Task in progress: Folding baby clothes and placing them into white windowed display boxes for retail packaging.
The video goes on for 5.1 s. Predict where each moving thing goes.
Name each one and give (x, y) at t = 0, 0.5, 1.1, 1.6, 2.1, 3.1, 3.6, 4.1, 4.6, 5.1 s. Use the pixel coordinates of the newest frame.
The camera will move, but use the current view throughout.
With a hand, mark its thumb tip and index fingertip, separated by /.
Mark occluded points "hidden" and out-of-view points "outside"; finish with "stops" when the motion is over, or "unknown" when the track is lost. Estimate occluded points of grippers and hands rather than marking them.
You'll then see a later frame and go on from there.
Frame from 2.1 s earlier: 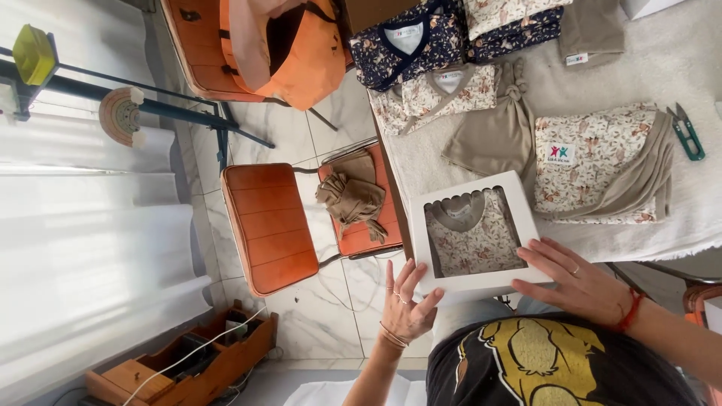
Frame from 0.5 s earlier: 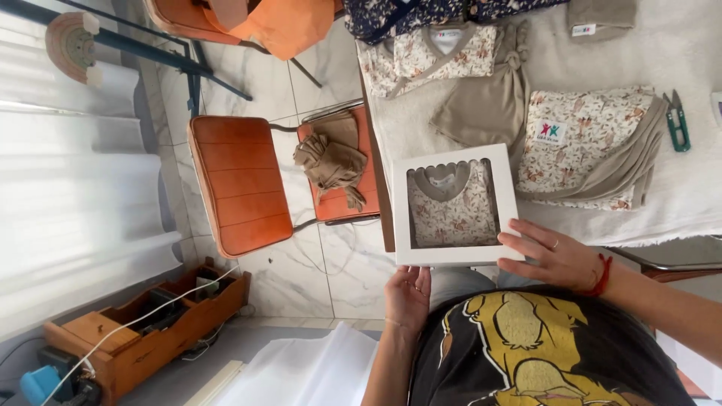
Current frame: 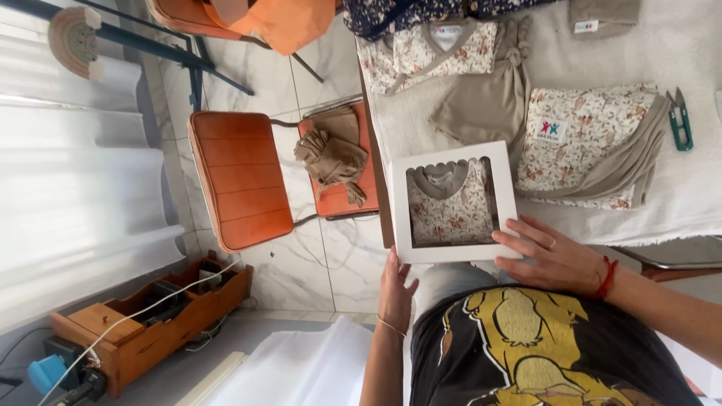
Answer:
white windowed display box: (455, 203) (463, 200) (461, 195) (459, 192) (456, 198) (432, 204) (459, 184) outside outside outside
left hand: (393, 255)/(399, 242) (406, 251)/(382, 246) (401, 251)/(381, 243) (397, 247)/(381, 237) (405, 247)/(393, 229) (401, 253)/(406, 231) (411, 228)/(401, 187) outside (680, 292)/(659, 259) (649, 215)/(631, 184)
right hand: (509, 268)/(498, 260) (516, 229)/(517, 198) (515, 226)/(526, 194) (511, 225)/(516, 198) (502, 228)/(505, 191) (482, 216)/(475, 206) (527, 227)/(533, 200) outside outside (694, 226)/(675, 218)

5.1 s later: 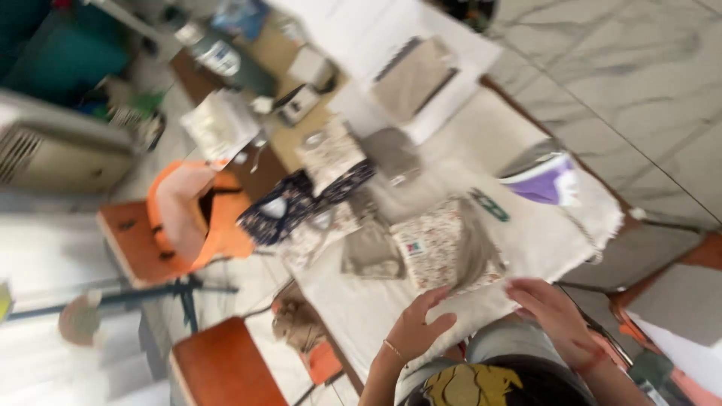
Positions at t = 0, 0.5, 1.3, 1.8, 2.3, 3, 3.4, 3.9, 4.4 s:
folded beige baby pants: (414, 79) (409, 79) (390, 133) (388, 158) (406, 160) (350, 145) stops
folded beige baby pants: (393, 156) (393, 156) (393, 156) (393, 156) (393, 156) (393, 156) (402, 152) (411, 176) hidden
cream floral wrap top: (322, 229) (322, 229) (322, 229) (322, 229) (322, 229) (322, 229) (321, 227) (353, 259) (414, 222)
left hand: (451, 314)/(446, 289) (373, 351)/(369, 336) (383, 334)/(379, 319) (383, 331)/(379, 316) (384, 328)/(380, 312) (351, 295)/(354, 286) (323, 226)/(333, 238) (342, 262)/(337, 249) (400, 246)/(380, 219)
right hand: (517, 291)/(511, 286) (377, 100)/(383, 77) (399, 160)/(389, 164) (409, 177)/(406, 176) (399, 155)/(389, 155) (363, 161)/(348, 155) (406, 158)/(420, 161) (424, 197)/(409, 183) (431, 165)/(439, 157)

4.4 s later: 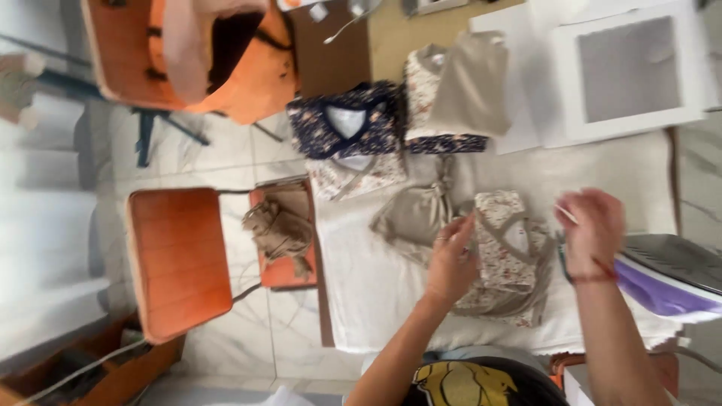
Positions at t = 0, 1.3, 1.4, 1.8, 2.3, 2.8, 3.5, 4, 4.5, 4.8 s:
white windowed display box: (624, 72) (401, 305) (397, 324) (381, 301) (409, 301) (387, 283) (427, 295) (407, 302) (399, 295) (407, 298)
left hand: (473, 254)/(474, 215) (365, 369)/(344, 315) (350, 354)/(347, 318) (319, 309)/(324, 301) (278, 261)/(293, 263) (312, 257)/(321, 247) (324, 290)/(329, 272) (321, 268)/(328, 250) (329, 229)/(335, 227) (293, 216)/(305, 212)
right hand: (572, 195)/(585, 192) (421, 350)/(424, 327) (404, 349)/(418, 307) (383, 349)/(427, 291) (489, 352)/(499, 299) (487, 251)/(472, 257) (428, 188)/(412, 206) (406, 235)/(393, 237) (368, 315)/(363, 284) (413, 317)/(436, 315)

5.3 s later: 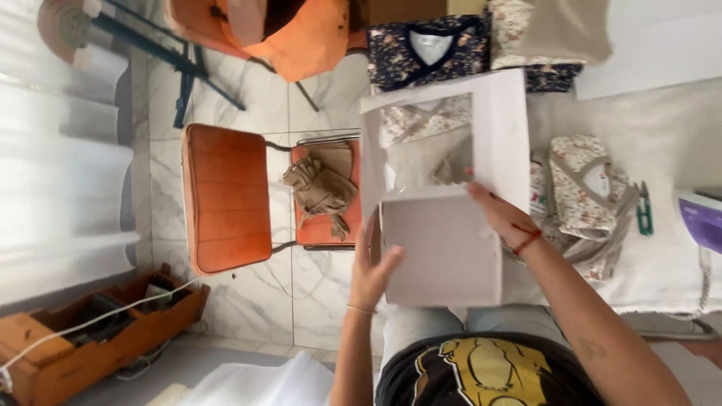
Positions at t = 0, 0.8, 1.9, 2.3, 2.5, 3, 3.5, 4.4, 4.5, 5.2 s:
folded floral blanket with beige trim: (575, 242) (575, 242) (601, 254) (520, 277) (466, 293) (431, 265) (425, 251) (430, 232) (448, 235) (471, 234)
cream floral wrap top: (584, 187) (611, 146) (593, 128) (593, 128) (593, 128) (593, 128) (593, 128) (593, 128) (593, 128) (611, 166)
left hand: (397, 250)/(366, 212) (404, 267)/(396, 236) (397, 273)/(384, 243) (389, 269)/(378, 241) (380, 267)/(374, 242) (383, 274)/(376, 241) (382, 267)/(378, 241) (439, 261)/(454, 254) (448, 264)/(462, 258) (597, 222)/(589, 218)
right hand: (456, 177)/(471, 173) (612, 162)/(614, 145) (619, 277)/(610, 264) unknown

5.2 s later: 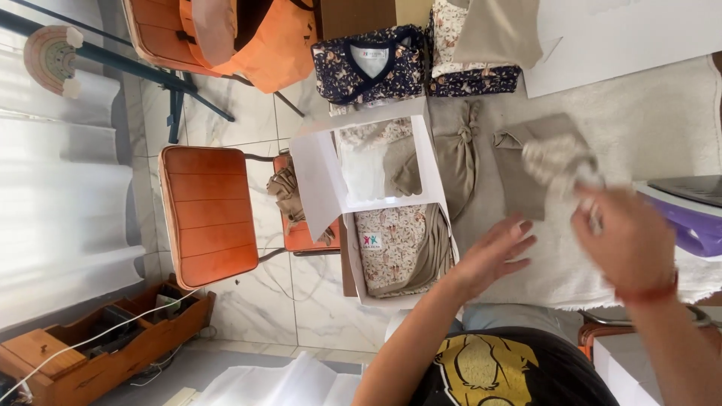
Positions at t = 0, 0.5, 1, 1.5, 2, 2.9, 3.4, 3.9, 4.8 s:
folded beige baby pants: (522, 171) (529, 159) (551, 157) (542, 190) (535, 211) (479, 295) (417, 259) (416, 246) (404, 246)
cream floral wrap top: (561, 165) (426, 270) (380, 259) (379, 255) (375, 245) (346, 253) stops
left hand: (525, 230)/(532, 222) (426, 282)/(411, 238) (374, 261)/(354, 230) (364, 252)/(354, 226) (389, 277)/(395, 249) (454, 327)/(447, 328) (410, 258)/(398, 240) (415, 255)/(418, 246) (469, 315)/(450, 244)
right hand: (578, 208)/(574, 188) (541, 143)/(570, 133) (566, 138)/(578, 143) (566, 179)/(576, 179) (553, 219)/(562, 211) (510, 340)/(507, 300) (430, 282)/(442, 258) (479, 194)/(486, 196) (562, 271)/(572, 236)

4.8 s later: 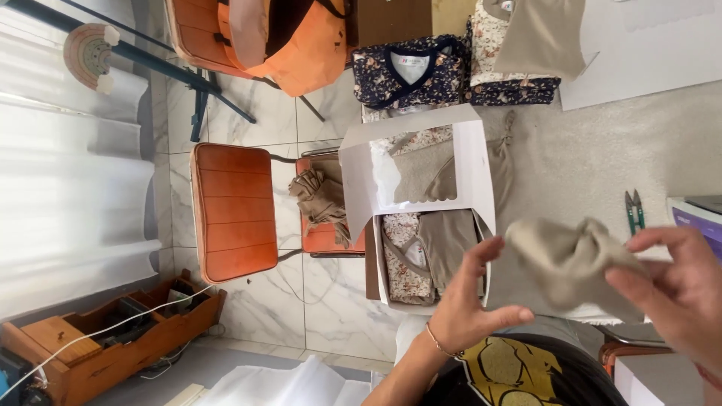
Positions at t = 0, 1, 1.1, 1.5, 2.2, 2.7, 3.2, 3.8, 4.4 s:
white windowed display box: (424, 210) (424, 210) (424, 210) (424, 210) (424, 210) (424, 210) (424, 210) (419, 215) (426, 267)
folded beige baby pants: (544, 38) (544, 38) (544, 38) (544, 38) outside (577, 282) (524, 154) (484, 189) (484, 189)
beige knotted baby hat: (564, 265) (434, 285) (442, 269) (449, 250) (442, 234) (442, 234) (442, 234) hidden hidden
cream floral round-neck onesie: (490, 45) (490, 45) (490, 45) (490, 45) outside (507, 283) (436, 284) (422, 264) (422, 264)
left hand: (524, 311)/(497, 243) (426, 258)/(422, 248) (447, 233)/(447, 225) (479, 270)/(468, 224) (474, 261)/(478, 250) (513, 295)/(531, 272) (424, 298)/(424, 276) (359, 207)/(304, 162) (354, 295)/(371, 276)
right hand: (613, 274)/(623, 240) (453, 301)/(453, 309) (452, 283)/(455, 295) (529, 251)/(532, 249) (567, 23)/(580, 8) (608, 329)/(575, 290) (532, 193)/(538, 164) (466, 196)/(458, 135) (493, 285)/(469, 283)

